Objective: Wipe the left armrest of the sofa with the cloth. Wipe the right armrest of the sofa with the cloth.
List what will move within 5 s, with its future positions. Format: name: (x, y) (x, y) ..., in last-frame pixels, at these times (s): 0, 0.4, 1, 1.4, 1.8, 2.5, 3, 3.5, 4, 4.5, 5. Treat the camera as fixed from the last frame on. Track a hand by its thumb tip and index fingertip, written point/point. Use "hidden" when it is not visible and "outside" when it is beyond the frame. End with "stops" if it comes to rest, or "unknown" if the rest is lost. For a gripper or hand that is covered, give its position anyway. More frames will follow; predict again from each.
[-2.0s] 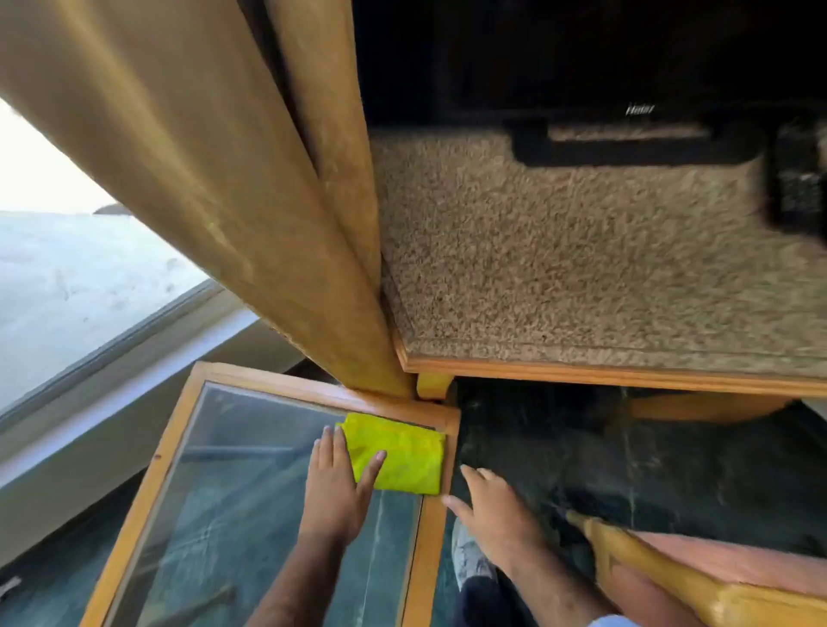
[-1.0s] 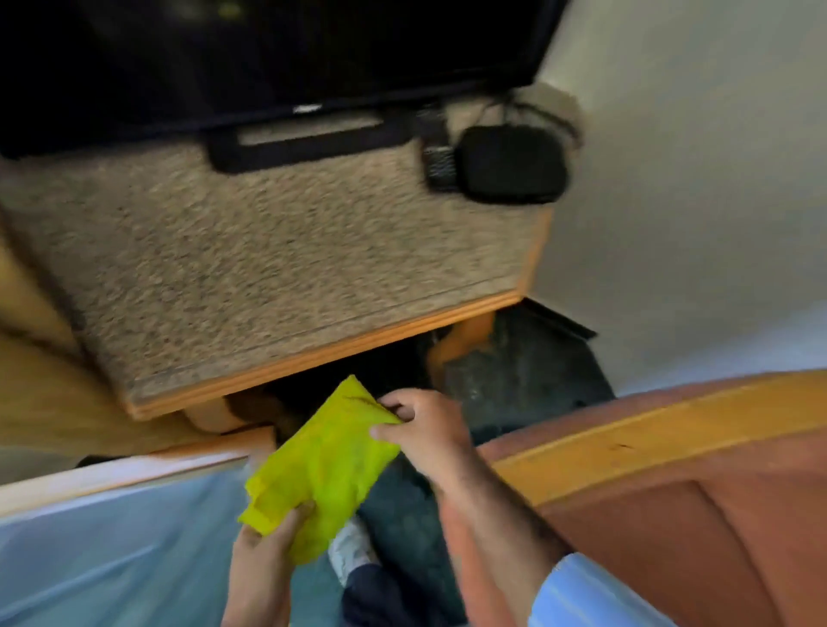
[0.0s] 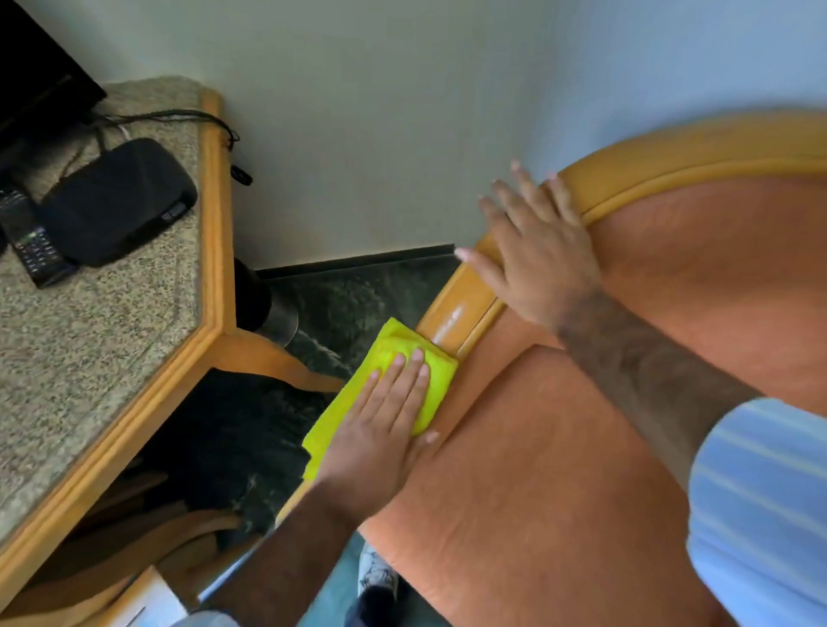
yellow cloth: (379, 401) (355, 438) (368, 411) (342, 444) (313, 475) (316, 469) (376, 404) (382, 418) (759, 616) outside outside
left hand: (430, 429)/(416, 369) (416, 451)/(408, 396) (424, 418)/(418, 376) (395, 459)/(395, 415) (368, 503)/(367, 449) (372, 476)/(375, 434) (443, 428)/(419, 360) (365, 435)/(357, 415) outside/(709, 601) outside outside
right hand: (463, 245)/(489, 199) (467, 241)/(488, 210) (473, 240)/(487, 209) (474, 239)/(488, 212) (473, 240)/(490, 213) (478, 238)/(489, 213) (467, 248)/(485, 199) (408, 407)/(417, 410) outside outside outside

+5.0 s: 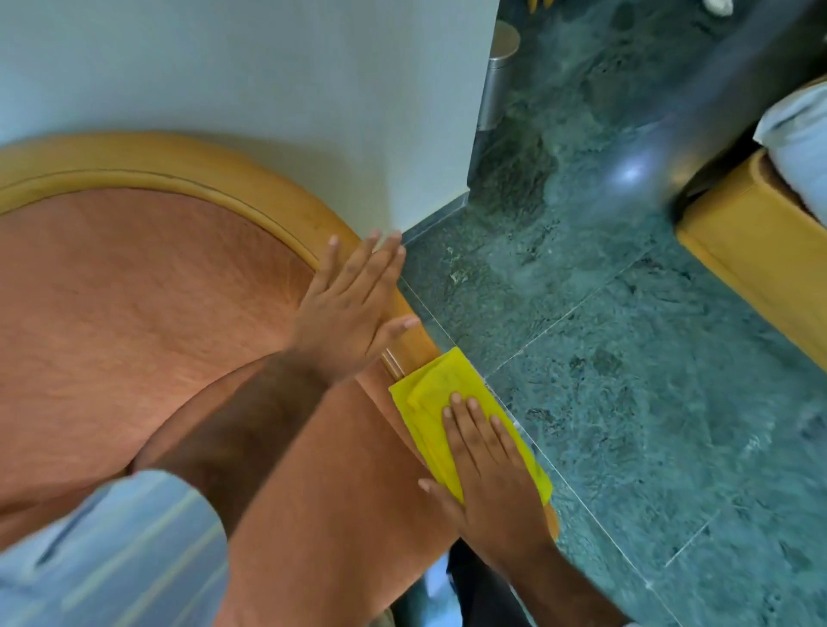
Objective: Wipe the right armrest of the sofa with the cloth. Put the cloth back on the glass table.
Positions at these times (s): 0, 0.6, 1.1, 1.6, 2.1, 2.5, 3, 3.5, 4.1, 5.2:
yellow cloth: (468, 433) (485, 462) (484, 470) (469, 443) (440, 391) (440, 400) (469, 438) (447, 390) (448, 395) outside
left hand: (411, 313)/(393, 252) (408, 319)/(404, 261) (408, 316)/(406, 261) (407, 319)/(407, 263) (408, 320)/(405, 264) (410, 320)/(405, 263) (411, 330)/(404, 265) (425, 325)/(403, 266) (399, 359)/(379, 351) outside
right hand: (422, 474)/(451, 409) (451, 525)/(469, 442) (443, 514)/(464, 445) (438, 492)/(453, 429) (415, 452)/(434, 394) (404, 440)/(421, 382) (426, 475)/(449, 411) (396, 439)/(433, 367) (483, 403)/(487, 402) outside

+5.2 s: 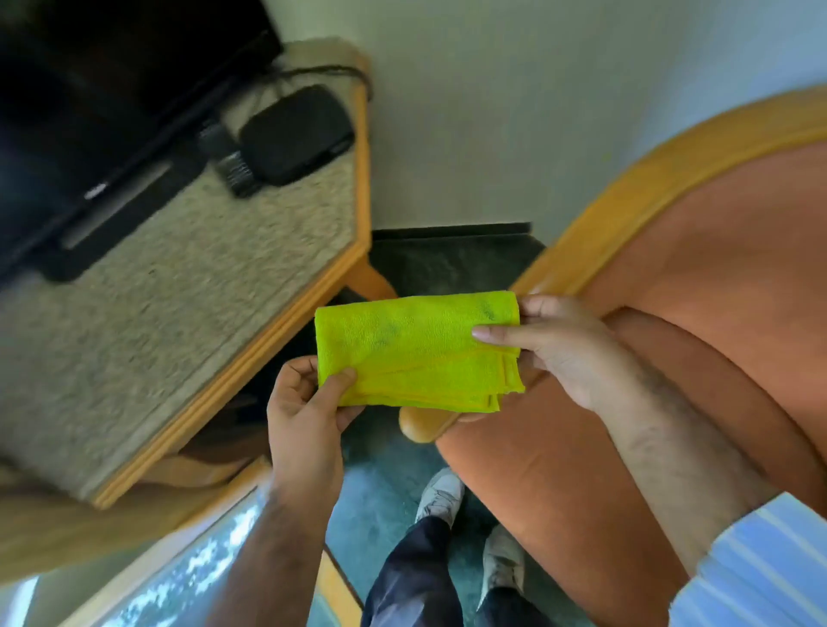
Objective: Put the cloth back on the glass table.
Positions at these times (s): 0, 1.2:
yellow cloth: (419, 350) (239, 548)
left hand: (346, 372)/(333, 367) (209, 584)/(197, 600)
right hand: (476, 336)/(476, 318) (261, 518)/(274, 494)

